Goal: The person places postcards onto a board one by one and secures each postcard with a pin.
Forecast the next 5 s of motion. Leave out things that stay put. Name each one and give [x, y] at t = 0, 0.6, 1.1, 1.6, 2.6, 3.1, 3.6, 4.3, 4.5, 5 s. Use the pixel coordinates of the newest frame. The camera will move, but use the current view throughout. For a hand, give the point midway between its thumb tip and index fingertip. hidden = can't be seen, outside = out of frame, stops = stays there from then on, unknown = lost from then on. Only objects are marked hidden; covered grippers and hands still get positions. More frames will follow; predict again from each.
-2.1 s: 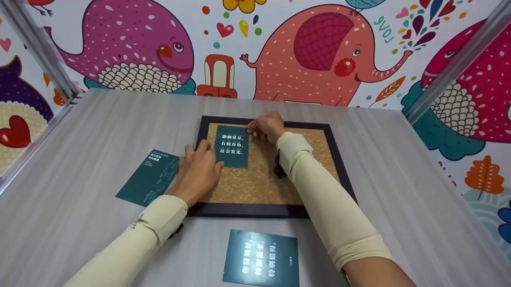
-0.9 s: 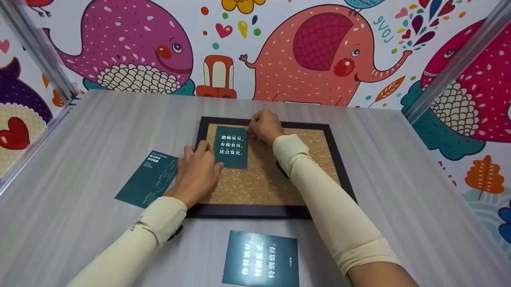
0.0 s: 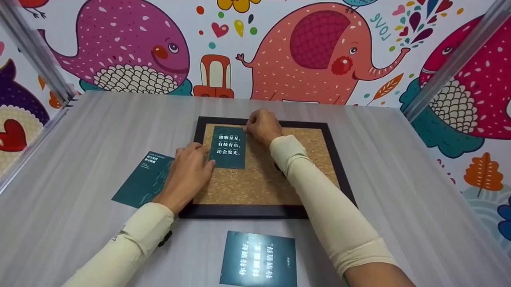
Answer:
dark green postcard with faint large characters: [145, 180] [145, 180] [153, 179] [153, 179] [143, 183] [145, 188] [143, 185] [148, 179] [152, 176] [170, 176]
left hand: [211, 159] [185, 162] [146, 183] [139, 195] [122, 190] [117, 186] [114, 182] [124, 176] [127, 174] [143, 171]

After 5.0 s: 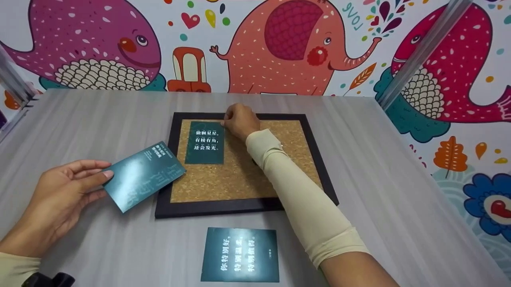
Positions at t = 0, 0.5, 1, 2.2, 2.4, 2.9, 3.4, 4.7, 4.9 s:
dark green postcard with faint large characters: [143, 175] [164, 175] [184, 177] [211, 180] [211, 180] [212, 180] stops
left hand: [115, 172] [139, 168] [159, 167] [191, 165] [192, 165] [195, 165] [196, 167] [193, 189] [192, 191]

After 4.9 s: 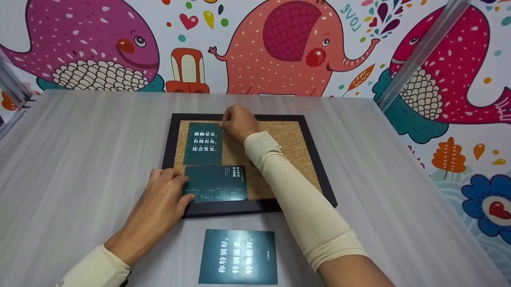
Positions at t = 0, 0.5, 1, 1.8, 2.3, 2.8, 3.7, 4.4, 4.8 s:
right hand: [220, 127] [221, 127] [222, 128] [238, 139] [256, 151] [269, 162] [299, 191] [326, 211] [335, 223]

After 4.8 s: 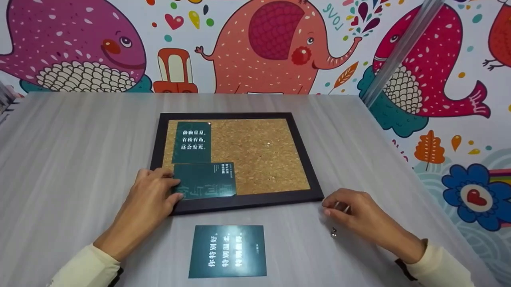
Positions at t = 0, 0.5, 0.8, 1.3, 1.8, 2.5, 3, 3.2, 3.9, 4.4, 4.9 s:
small metal pin: [333, 230] [333, 230] [332, 231] [331, 232] [326, 233] [318, 223] [313, 214] [308, 210] [295, 202] [289, 195] [281, 189]
right hand: [322, 215] [325, 223] [327, 236] [330, 244] [325, 239] [317, 227] [312, 219] [307, 217] [296, 208] [290, 202] [281, 195]

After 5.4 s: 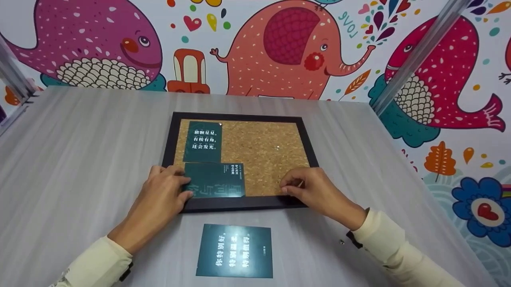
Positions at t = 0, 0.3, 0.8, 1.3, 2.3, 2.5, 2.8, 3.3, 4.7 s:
small metal pin: [281, 188] [278, 186] [273, 182] [268, 178] [259, 174] [257, 173] [256, 172] [254, 170] [244, 164]
right hand: [281, 195] [277, 193] [272, 189] [269, 186] [259, 181] [259, 179] [257, 178] [255, 176] [246, 170]

